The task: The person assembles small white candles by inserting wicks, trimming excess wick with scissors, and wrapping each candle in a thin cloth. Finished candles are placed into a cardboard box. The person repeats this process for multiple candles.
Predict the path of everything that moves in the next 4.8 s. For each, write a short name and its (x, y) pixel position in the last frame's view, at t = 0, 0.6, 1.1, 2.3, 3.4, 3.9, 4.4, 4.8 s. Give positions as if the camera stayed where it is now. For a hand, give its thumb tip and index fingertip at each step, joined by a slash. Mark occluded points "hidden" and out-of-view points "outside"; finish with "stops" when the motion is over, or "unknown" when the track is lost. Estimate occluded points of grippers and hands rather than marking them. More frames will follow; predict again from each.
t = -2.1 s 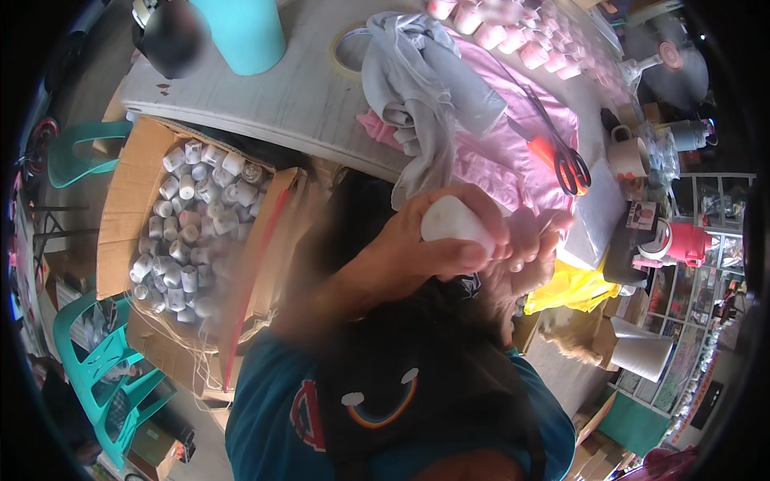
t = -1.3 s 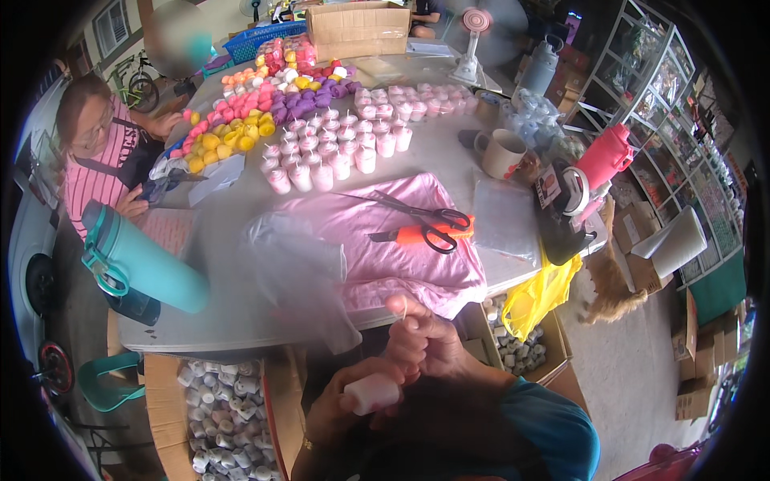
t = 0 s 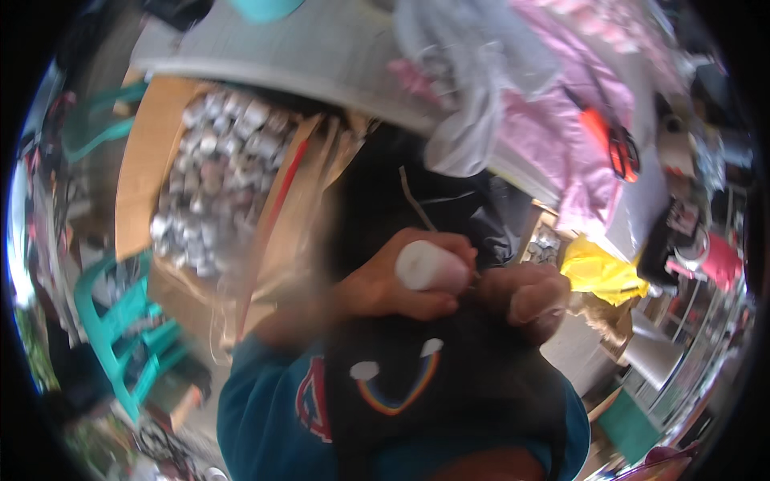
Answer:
small white candle with wick: (431, 268) (395, 256) (372, 182) (441, 184) (488, 206) (522, 200) (559, 202) hidden
black-handled scissors: (611, 130) (611, 130) (611, 130) (611, 130) (611, 130) (616, 126) (643, 142) (606, 316)
left hand: (453, 307)/(456, 285) (427, 281)/(428, 248) (406, 182)/(387, 155) (459, 197)/(454, 157) (522, 168)/(525, 164) (559, 187)/(557, 182) (583, 214)/(583, 203) (605, 278)/(603, 277)
right hand: (541, 315)/(512, 321) (519, 267)/(515, 274) (526, 106)/(517, 93) (471, 177)/(475, 166) (531, 178)/(547, 172) (616, 145)/(626, 132) (641, 182)/(660, 163) (584, 325)/(620, 314)

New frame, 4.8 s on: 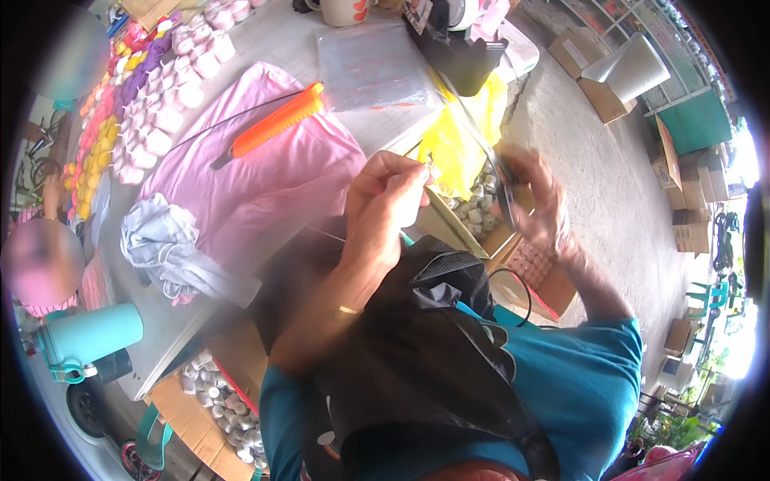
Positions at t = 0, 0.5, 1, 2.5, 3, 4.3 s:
black-handled scissors: (493, 166) (477, 192) (479, 182) (477, 198) (469, 192) (497, 140)
left hand: (421, 167)/(420, 168) (450, 149)/(450, 147) (464, 147)/(461, 146) (444, 153)/(444, 147) (445, 165)/(448, 158) (467, 181)/(470, 171)
right hand: (490, 202)/(501, 144) (469, 230)/(485, 185) (471, 221)/(485, 179) (473, 242)/(475, 192) (472, 235)/(472, 184) (476, 182)/(484, 144)

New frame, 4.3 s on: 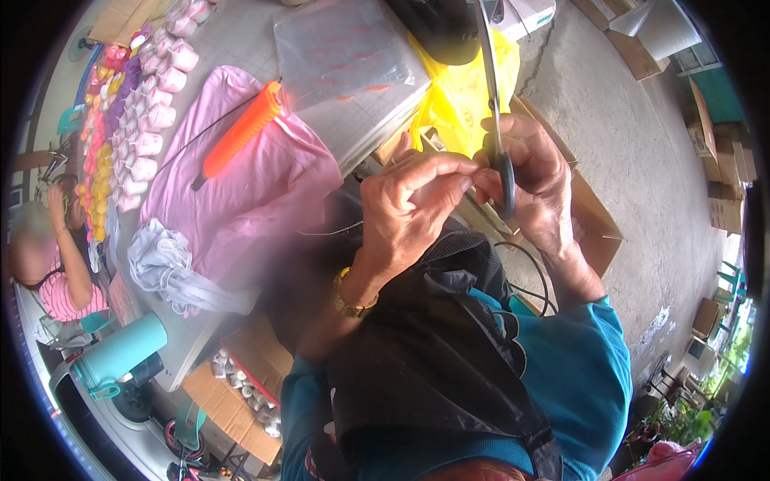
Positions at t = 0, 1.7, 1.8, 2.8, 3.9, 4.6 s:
small white candle with wick: hidden (373, 222) (361, 232) (239, 313) hidden (256, 304)
black-handled scissors: (497, 126) (469, 147) (458, 148) (225, 185) stops
thin light grey cloth: (174, 269) (174, 269) (174, 269) (174, 269) (188, 235) (243, 252)
left hand: (464, 175)/(466, 163) (386, 175)/(397, 151) (367, 186)/(380, 155) (262, 314)/(219, 295) (212, 376)/(208, 352) (257, 290)/(230, 291)
right hand: (475, 177)/(486, 126) (478, 198)/(475, 146) (472, 194)/(465, 139) (252, 291)/(260, 283) (211, 186)/(173, 200) (236, 269)/(220, 239)

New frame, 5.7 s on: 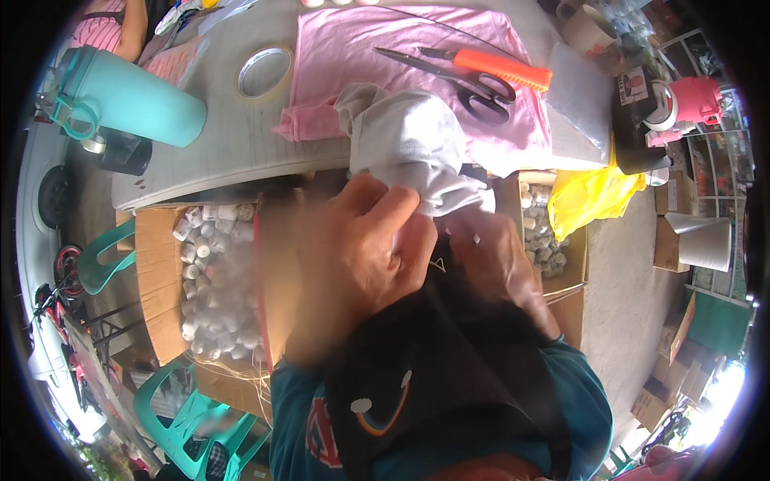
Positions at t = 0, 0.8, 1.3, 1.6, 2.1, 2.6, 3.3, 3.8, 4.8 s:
small white candle with wick: hidden (325, 172) (399, 216) (397, 198) (415, 226) (408, 222) (405, 254) (389, 270) (384, 292)
thin light grey cloth: (411, 150) (469, 220) (467, 204) (467, 203) (462, 206) (457, 204) (456, 206) (452, 215) (430, 230)
left hand: (408, 216)/(408, 201) (344, 165)/(337, 132) (434, 235)/(418, 179) (444, 203)/(413, 164) (442, 230)/(431, 223) (448, 231)/(433, 221) (367, 255)/(436, 239) (358, 269)/(423, 261) (355, 298)/(424, 286)
right hand: (452, 238)/(447, 227) (452, 191)/(452, 181) (435, 178)/(434, 168) (430, 183)/(434, 166) (433, 188)/(437, 173) (438, 191)/(439, 178) (427, 207)/(425, 200) (423, 220)/(420, 204) (390, 235)/(388, 184)

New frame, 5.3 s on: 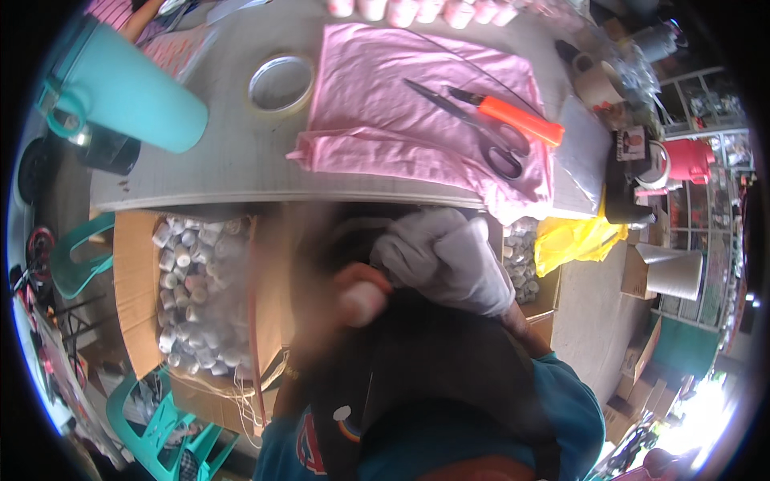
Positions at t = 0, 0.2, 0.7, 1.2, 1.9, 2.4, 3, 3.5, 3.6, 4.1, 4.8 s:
small white candle with wick: (362, 302) (368, 283) (384, 231) (403, 240) (444, 229) (452, 239) (460, 243) (467, 246) (465, 248) (464, 239) (468, 235)
black-handled scissors: (479, 127) (479, 127) (473, 127) (505, 110) (544, 221) (553, 280) (573, 278) (627, 363) (565, 309) (586, 285) (607, 259)
thin light grey cloth: (445, 259) (450, 261) (466, 295) stops
left hand: (353, 308)/(379, 285) (296, 263)/(302, 240) (402, 239)/(375, 205) (423, 237)/(408, 216) (458, 230)/(454, 211) (468, 239)/(450, 226) (477, 237)/(457, 222) (482, 262)/(476, 240) (483, 268)/(478, 244) (484, 250)/(478, 229) (474, 225)/(458, 220)
right hand: (422, 283)/(419, 258) (466, 298)/(461, 284) (503, 138)/(492, 110) (515, 138)/(517, 108) (503, 198)/(491, 195) (505, 229)/(487, 219) (528, 257)/(521, 235) (632, 329)/(577, 284) (563, 298)/(533, 245) (586, 273)/(541, 241) (574, 225)/(563, 202)

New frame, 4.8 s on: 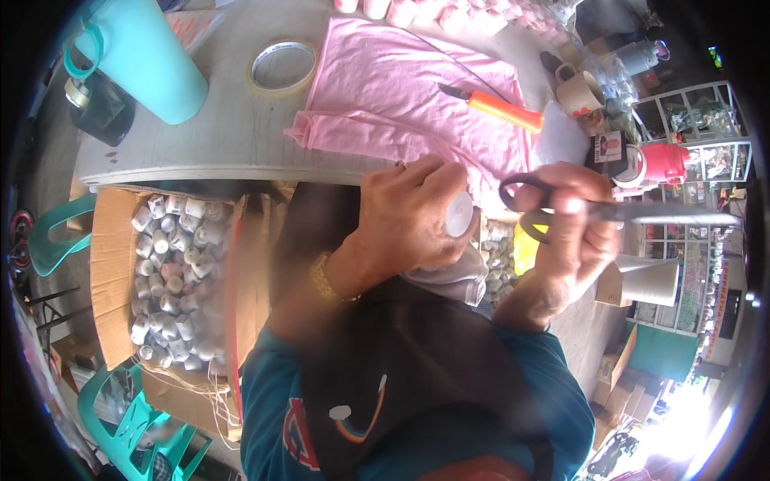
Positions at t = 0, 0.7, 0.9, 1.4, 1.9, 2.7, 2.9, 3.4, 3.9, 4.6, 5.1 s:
small white candle with wick: (457, 214) (447, 224) (443, 226) (447, 220) (432, 220) (404, 200) (395, 199) (406, 222) (410, 218) (410, 207) (409, 205)
black-handled scissors: (596, 213) (476, 232) (469, 236) (521, 193) (518, 216) (496, 219) (445, 259) (458, 270) (444, 229) (429, 206) (432, 215)
left hand: (463, 206)/(449, 198) (461, 227)/(443, 207) (457, 226)/(435, 213) (451, 226)/(441, 203) (448, 229)/(437, 209) (443, 190)/(444, 180) (439, 184)/(441, 174) (422, 174)/(432, 185) (431, 180)/(434, 185) (407, 169)/(421, 169) (423, 176)/(425, 174)
right hand: (560, 194)/(549, 176) (459, 223)/(465, 197) (449, 227)/(456, 200) (470, 202)/(463, 195) (473, 202)/(477, 197) (500, 242)/(458, 210) (466, 297)/(421, 269) (471, 313)/(424, 282) (451, 263)/(423, 224) (422, 256)/(435, 194) (407, 260)/(441, 200)

